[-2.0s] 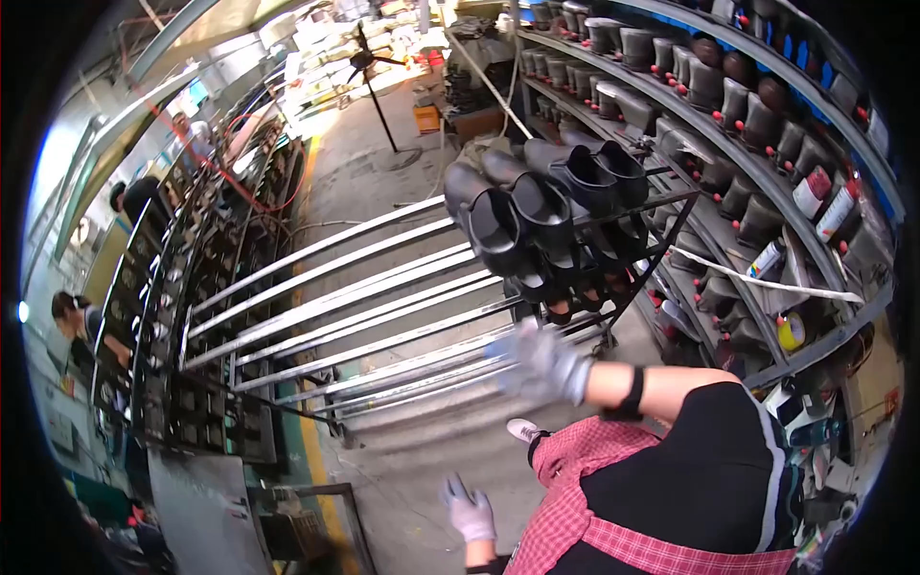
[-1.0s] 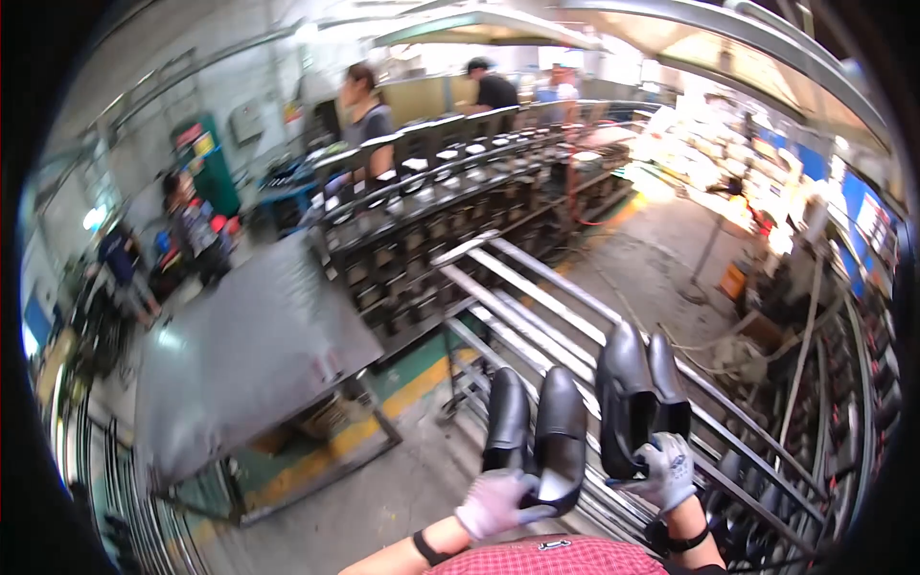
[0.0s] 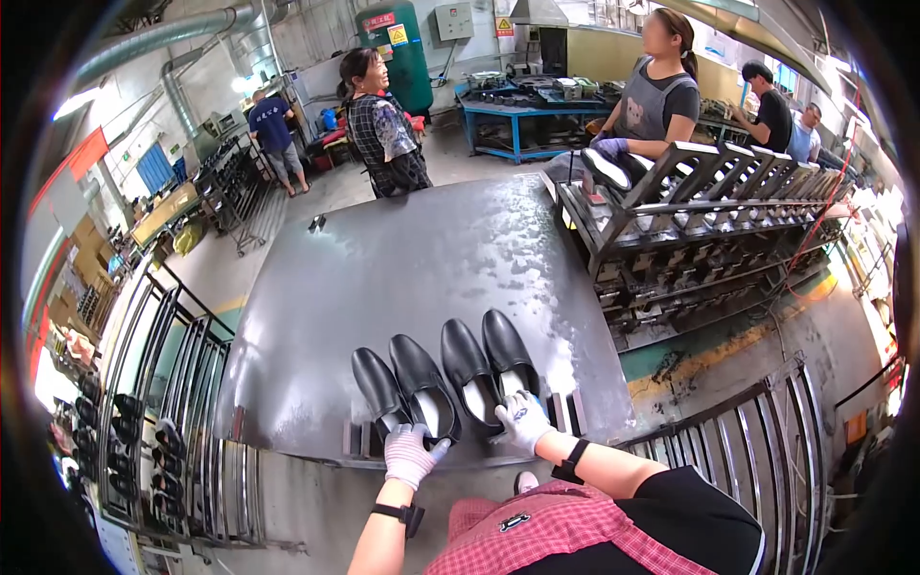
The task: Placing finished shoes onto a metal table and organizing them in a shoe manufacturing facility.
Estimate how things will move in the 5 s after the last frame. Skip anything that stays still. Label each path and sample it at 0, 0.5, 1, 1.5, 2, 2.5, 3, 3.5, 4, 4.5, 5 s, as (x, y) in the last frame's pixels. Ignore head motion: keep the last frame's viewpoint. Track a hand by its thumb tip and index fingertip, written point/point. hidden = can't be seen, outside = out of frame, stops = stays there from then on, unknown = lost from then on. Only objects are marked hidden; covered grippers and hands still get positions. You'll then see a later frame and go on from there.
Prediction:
pair of black slip-on shoes: (404, 391) (397, 341) (390, 312) stops
pair of black slip-on shoes: (490, 369) (466, 332) (452, 298) stops
left hand: (447, 444)/(425, 438) (419, 389)/(402, 377) (378, 396)/(367, 381) (359, 413)/(341, 413) stops
right hand: (495, 438)/(501, 413) (465, 393)/(472, 370) (497, 371)/(512, 349) (572, 388)/(601, 384) unknown

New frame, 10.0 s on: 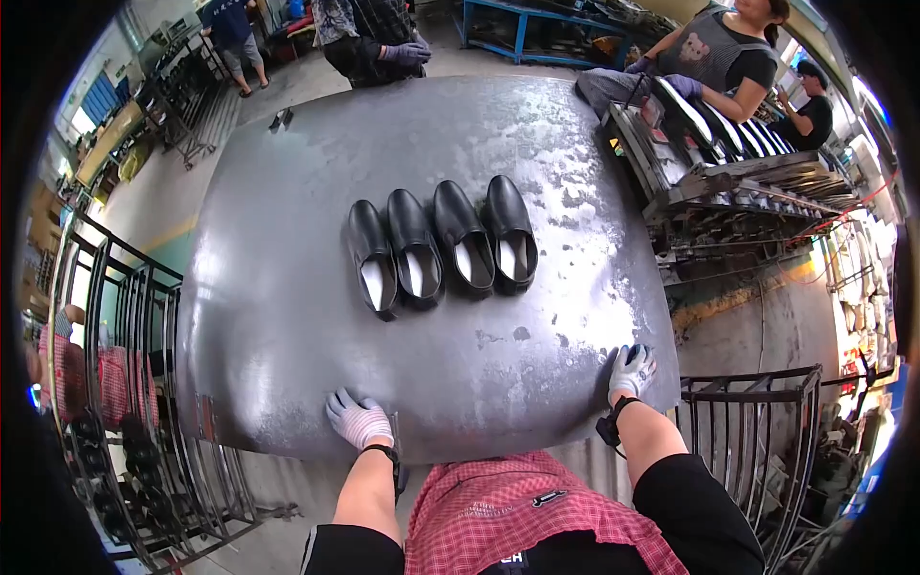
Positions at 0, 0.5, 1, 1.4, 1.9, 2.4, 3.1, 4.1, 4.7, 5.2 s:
left hand: (362, 402)/(341, 391) (365, 404)/(344, 393) (359, 405)/(339, 394) (360, 394)/(335, 389) (356, 382)/(338, 375) (355, 392)/(338, 389) (363, 397)/(347, 395) (383, 320)/(404, 312) (253, 328)/(275, 323) (271, 335)/(288, 340)
right hand: (623, 350)/(640, 348) (624, 353)/(641, 352) (617, 353)/(634, 351) (611, 348)/(630, 346) (609, 348)/(629, 348) (614, 353)/(629, 348) (615, 351)/(634, 349) (412, 342)/(389, 324) (288, 514)/(270, 479) unknown

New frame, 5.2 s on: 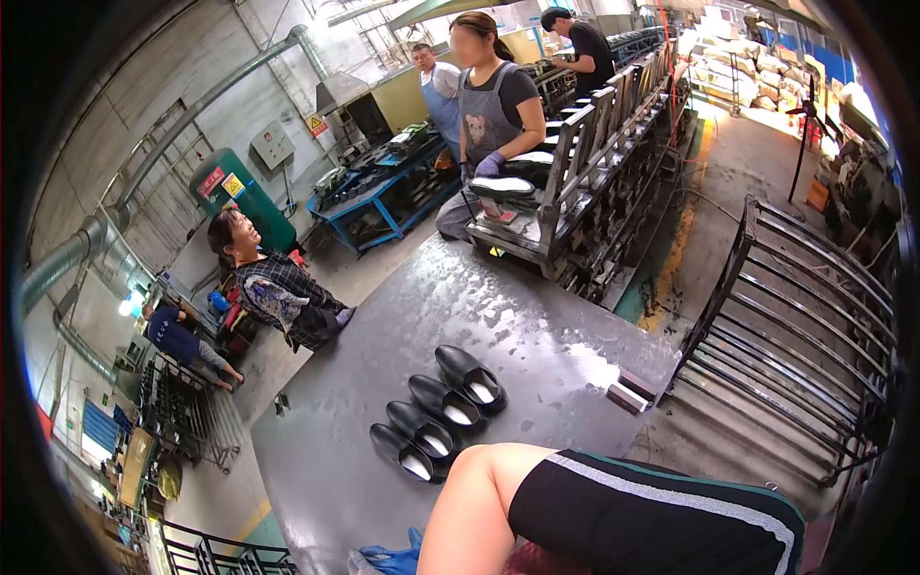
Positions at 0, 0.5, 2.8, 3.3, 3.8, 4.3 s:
left hand: (365, 529)/(379, 528) (380, 547)/(392, 549) (471, 484)/(483, 489) (472, 489)/(485, 494) (465, 495)/(480, 501) (430, 487)/(441, 492)

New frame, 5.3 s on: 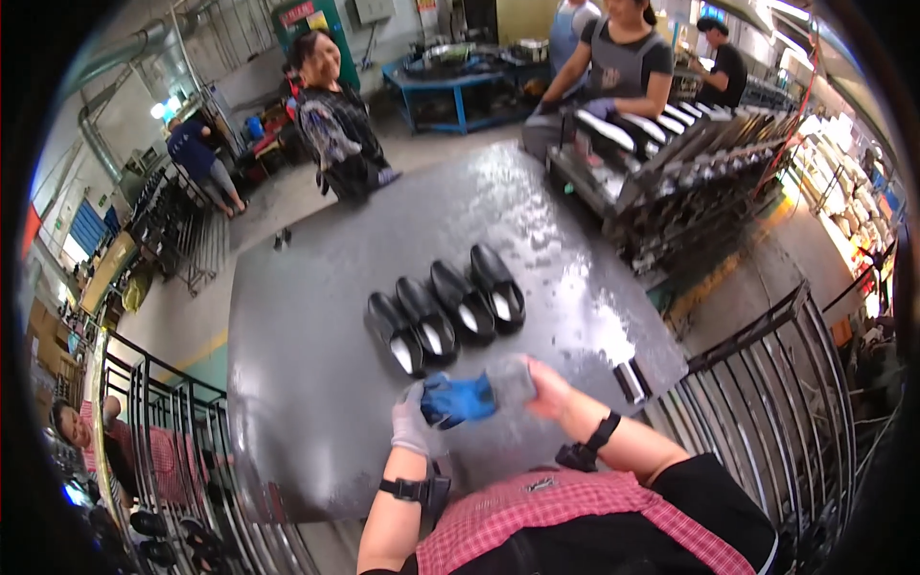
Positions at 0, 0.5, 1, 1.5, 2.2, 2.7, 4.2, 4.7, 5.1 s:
left hand: (409, 384)/(422, 388) (491, 411)/(490, 423) (481, 410)/(476, 411) (506, 422)/(500, 422) (518, 434)/(511, 434) (532, 437)/(527, 435) unknown
right hand: (509, 364)/(492, 363) (487, 404)/(483, 397) (489, 420)/(486, 422) (502, 374)/(491, 379) (462, 379)/(436, 377) (459, 405)/(434, 405) (620, 473)/(615, 467) (592, 448)/(590, 454) (630, 408)/(625, 416)

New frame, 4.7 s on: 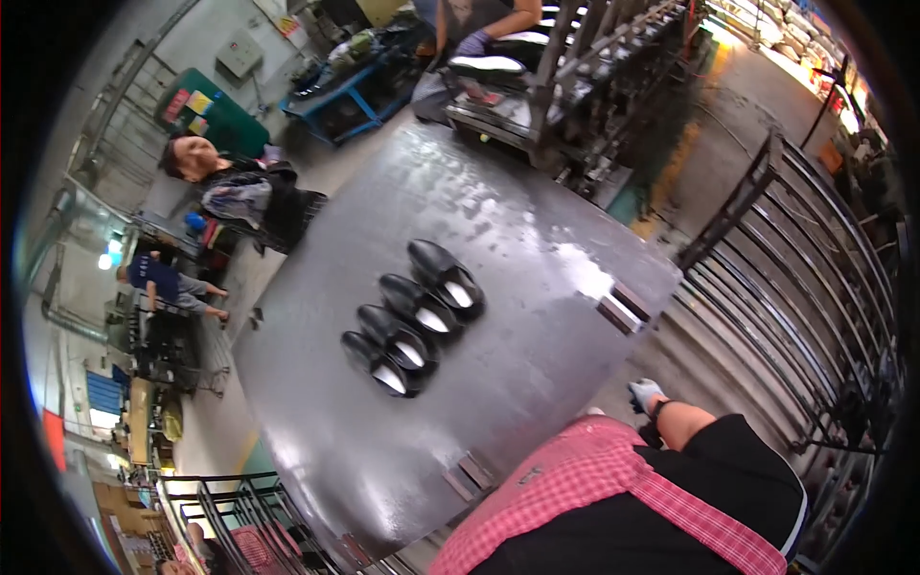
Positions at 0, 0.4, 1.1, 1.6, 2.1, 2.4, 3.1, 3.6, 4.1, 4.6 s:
left hand: (462, 515)/(455, 511) (382, 493)/(377, 491) (430, 520)/(428, 519) (444, 485)/(444, 484) (463, 477)/(460, 477) (465, 470)/(461, 471) (480, 488)/(473, 486) (479, 481)/(471, 486) (476, 482)/(470, 486) (467, 466)/(457, 478)
right hand: (623, 384)/(624, 390) (648, 329)/(647, 337) (624, 290)/(647, 270) (619, 291)/(643, 275) unknown

